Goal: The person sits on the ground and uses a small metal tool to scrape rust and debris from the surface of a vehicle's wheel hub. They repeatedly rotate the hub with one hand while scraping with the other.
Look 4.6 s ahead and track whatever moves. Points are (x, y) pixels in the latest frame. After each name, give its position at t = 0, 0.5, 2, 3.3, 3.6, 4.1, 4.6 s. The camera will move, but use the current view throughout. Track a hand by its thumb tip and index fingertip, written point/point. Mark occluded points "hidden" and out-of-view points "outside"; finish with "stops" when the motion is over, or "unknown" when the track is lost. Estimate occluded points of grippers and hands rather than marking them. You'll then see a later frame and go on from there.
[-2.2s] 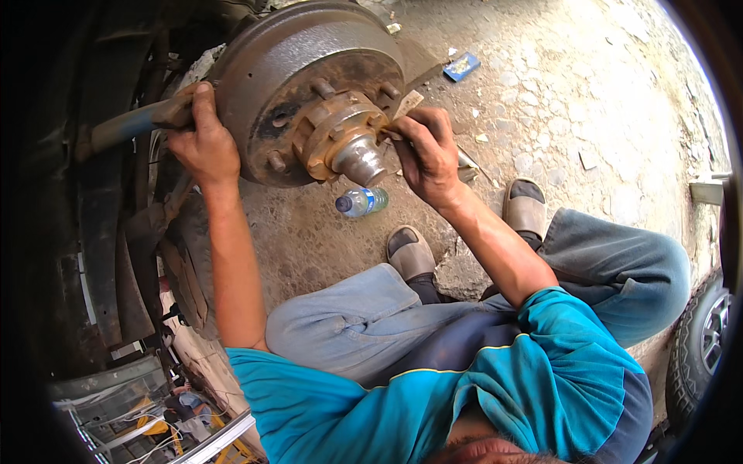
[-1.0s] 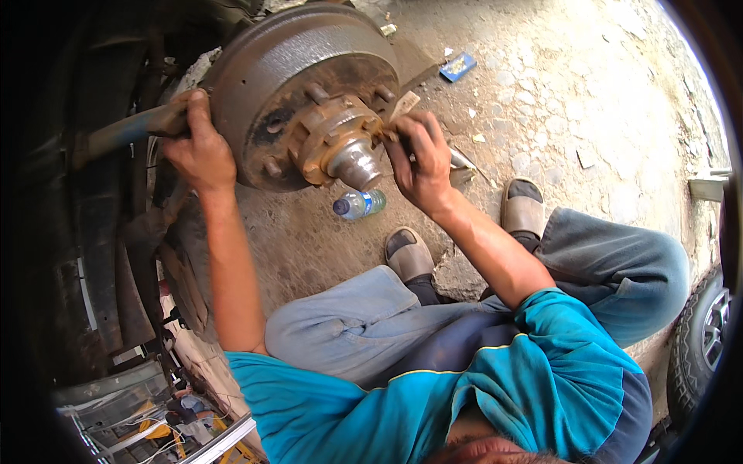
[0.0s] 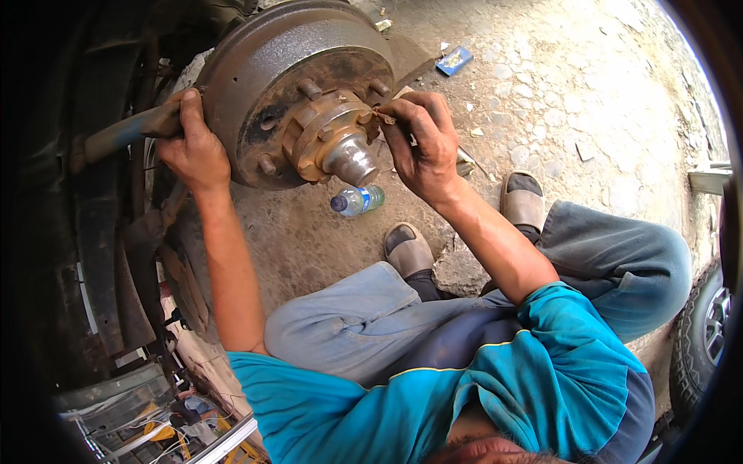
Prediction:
small rusty-brown sandpaper scrap: (383, 117) (379, 126) (434, 177) (421, 196) stops
small thin metal scraping pick: hidden hidden hidden hidden hidden (413, 150) (372, 122)
left hand: (188, 91)/(194, 88) (188, 92)/(195, 90) (193, 89)/(189, 80) (189, 87)/(193, 81) (164, 98)/(180, 89) (199, 77)/(200, 79) (187, 86)/(193, 84)
right hand: (389, 127)/(389, 111) (385, 134)/(383, 118) (441, 164)/(438, 160) (390, 171)/(391, 166) (399, 165)/(396, 153) (420, 146)/(417, 149) (385, 128)/(380, 117)

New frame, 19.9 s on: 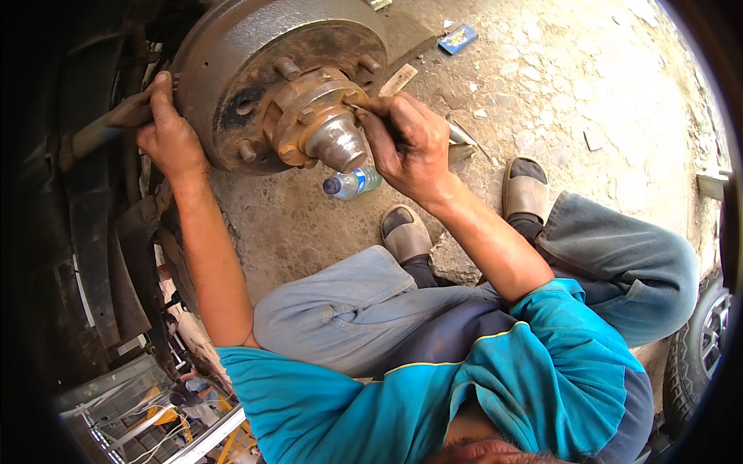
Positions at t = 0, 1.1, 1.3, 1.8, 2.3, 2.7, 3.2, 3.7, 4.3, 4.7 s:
small thin metal scraping pick: (352, 106) (350, 107) (352, 106) (357, 106) (357, 100) (365, 100) (360, 92) (370, 96) stops
left hand: (159, 74)/(170, 72) (160, 75)/(170, 70) (162, 76)/(173, 70) (164, 72)/(171, 67) (166, 67)/(177, 63) stops
right hand: (367, 118)/(368, 111) (362, 115)/(368, 117) (362, 116)/(368, 118) (364, 114)/(369, 117) (364, 108)/(367, 111) (371, 108)/(377, 115) (367, 105)/(376, 118) (375, 106)/(381, 116) stops

